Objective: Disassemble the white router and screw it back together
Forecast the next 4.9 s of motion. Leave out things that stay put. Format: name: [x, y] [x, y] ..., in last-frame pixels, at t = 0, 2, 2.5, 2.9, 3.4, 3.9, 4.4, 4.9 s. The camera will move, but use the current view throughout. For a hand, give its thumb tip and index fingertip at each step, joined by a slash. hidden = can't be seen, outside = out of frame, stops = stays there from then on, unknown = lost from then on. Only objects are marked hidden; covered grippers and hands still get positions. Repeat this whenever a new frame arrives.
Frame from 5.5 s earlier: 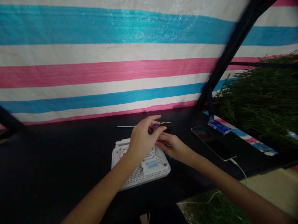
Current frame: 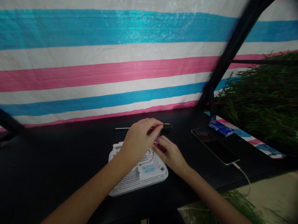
small purple and red screwdriver: [157, 137] hidden [158, 133] [164, 152] [174, 153] [171, 143] [170, 143] [163, 139]
tiny dark screw: hidden hidden hidden [144, 160] [154, 156] [153, 145] stops
left hand: [160, 126]/[164, 125] [118, 150]/[120, 142] [97, 142]/[94, 131] [93, 161]/[96, 151] [94, 158]/[96, 157] [94, 159]/[96, 152] stops
right hand: [153, 146]/[155, 150] [160, 146]/[157, 148] [163, 130]/[168, 131] [169, 152]/[161, 154] [182, 154]/[169, 154] [176, 143]/[169, 144] [174, 143]/[168, 146] [165, 140]/[169, 145]

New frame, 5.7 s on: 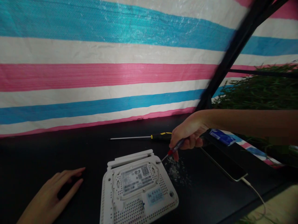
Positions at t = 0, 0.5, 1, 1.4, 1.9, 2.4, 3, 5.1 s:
small purple and red screwdriver: [173, 149] [176, 145] [184, 156] [185, 151] [192, 154] [192, 154] [187, 157] [171, 159]
left hand: [80, 183]/[82, 171] [85, 180]/[84, 163] [161, 170]/[164, 167] [158, 162]/[160, 163] [156, 161]/[160, 163] [154, 162]/[158, 164] [153, 192]/[145, 152] [148, 191]/[147, 165]
right hand: [166, 145]/[177, 166] [173, 143]/[178, 159] [182, 153]/[182, 168] [183, 148]/[186, 162] [191, 150]/[185, 157] [193, 150]/[185, 159] [188, 162]/[183, 158] [177, 158]/[175, 152]

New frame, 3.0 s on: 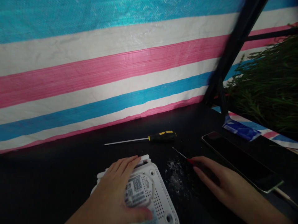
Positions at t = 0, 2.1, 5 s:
small purple and red screwdriver: [191, 162] [173, 165] [175, 166]
left hand: [146, 212]/[139, 159] [142, 209]/[142, 174] unknown
right hand: [193, 168]/[187, 162] [178, 163]/[177, 155] unknown

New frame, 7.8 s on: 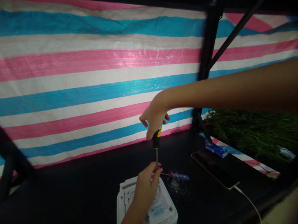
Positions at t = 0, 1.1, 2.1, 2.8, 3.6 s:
large black and yellow screwdriver: [156, 147] [157, 146] [159, 148] [159, 148] [171, 132]
left hand: [160, 168]/[163, 167] [159, 170]/[162, 170] [160, 175]/[163, 173] [172, 209]/[154, 174] [139, 194]/[138, 177]
right hand: [138, 112]/[141, 116] [155, 115]/[149, 116] [158, 119]/[157, 120] [154, 127]/[159, 118] [178, 100]/[180, 102]

